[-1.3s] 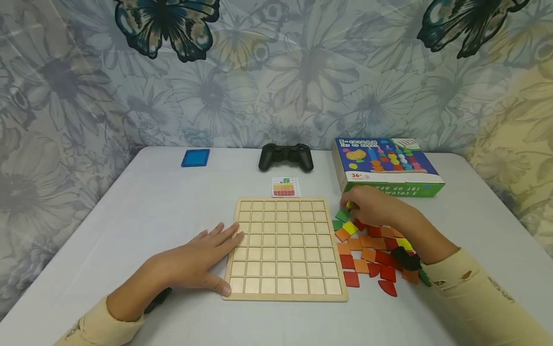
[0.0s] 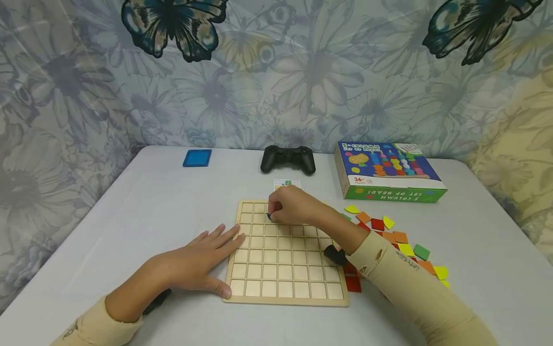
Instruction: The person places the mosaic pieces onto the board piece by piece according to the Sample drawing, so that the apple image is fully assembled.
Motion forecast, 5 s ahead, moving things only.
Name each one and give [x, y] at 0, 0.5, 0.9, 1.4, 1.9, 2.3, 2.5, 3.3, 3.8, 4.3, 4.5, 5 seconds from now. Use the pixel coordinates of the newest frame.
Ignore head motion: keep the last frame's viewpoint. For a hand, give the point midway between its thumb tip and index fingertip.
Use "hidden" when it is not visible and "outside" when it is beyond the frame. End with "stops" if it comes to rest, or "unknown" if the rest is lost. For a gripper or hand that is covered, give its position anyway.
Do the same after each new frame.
green quarter-circle mosaic piece: [339, 228] [339, 228] [339, 228] [339, 228] [339, 228] hidden hidden hidden hidden [292, 205] [286, 207] [285, 207]
right hand: [280, 218] [278, 220] [278, 222] [306, 209] [355, 214] [348, 231] [346, 230] [339, 210] [317, 196] [299, 203] [296, 206] [294, 206]

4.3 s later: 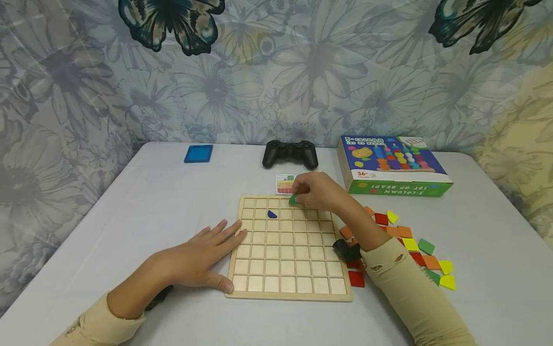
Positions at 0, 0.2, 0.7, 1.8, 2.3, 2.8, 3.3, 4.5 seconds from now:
green square mosaic piece: hidden hidden hidden hidden hidden [340, 212] [317, 198] [299, 203]

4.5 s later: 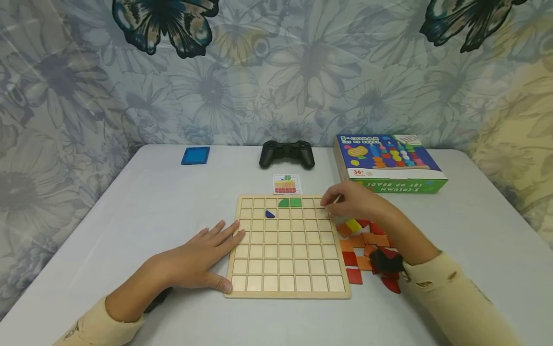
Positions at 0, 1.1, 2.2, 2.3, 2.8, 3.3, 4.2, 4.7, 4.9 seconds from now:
green square mosaic piece: hidden [423, 242] [380, 228] [370, 225] [315, 213] [288, 210] [284, 213] stops
right hand: [334, 209] [426, 244] [388, 226] [378, 223] [325, 211] [298, 208] [334, 236] [425, 272] [432, 277]

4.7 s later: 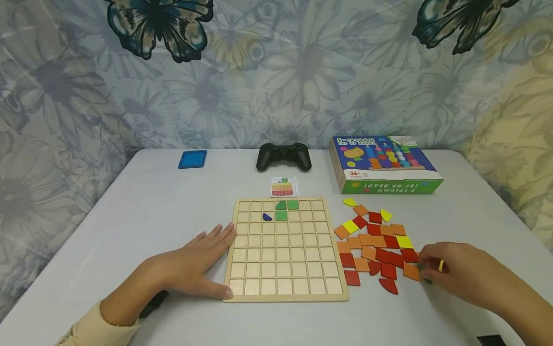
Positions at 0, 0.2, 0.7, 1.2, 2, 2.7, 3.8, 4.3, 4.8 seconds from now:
green quarter-circle mosaic piece: [425, 275] [426, 272] [422, 274] [423, 272] [368, 244] [323, 226] [293, 215] stops
right hand: [422, 273] [428, 277] [426, 279] [428, 275] [379, 245] [335, 222] [301, 216] [303, 212] [365, 207]

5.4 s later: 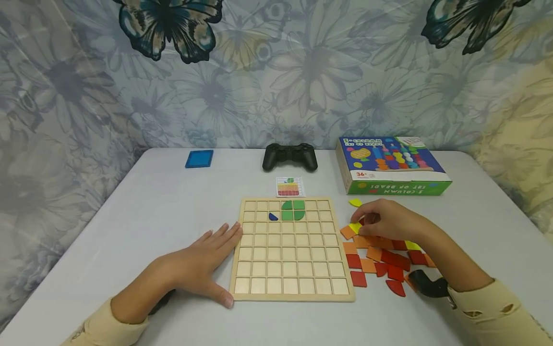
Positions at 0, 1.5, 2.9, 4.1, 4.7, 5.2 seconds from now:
yellow rounded mosaic piece: [356, 203] [347, 205] [254, 222] [248, 227] stops
yellow square mosaic piece: [355, 228] [355, 228] [355, 228] [355, 228] [357, 227] [353, 216]
right hand: [363, 229] [356, 211] [264, 218] [313, 221] [364, 228] [363, 213]

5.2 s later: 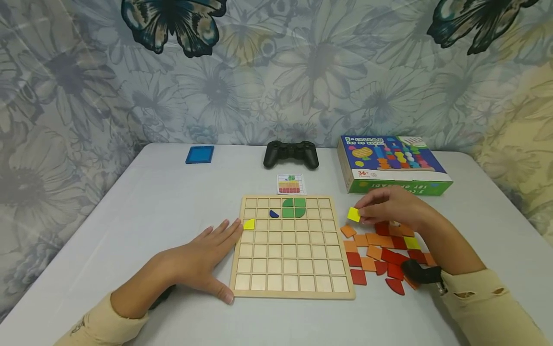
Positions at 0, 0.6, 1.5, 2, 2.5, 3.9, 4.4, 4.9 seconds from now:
yellow square mosaic piece: [354, 214] [302, 210] [261, 223] stops
right hand: [364, 212] [314, 207] [271, 219] [272, 219] [291, 210] [395, 215] [398, 213] [389, 211]

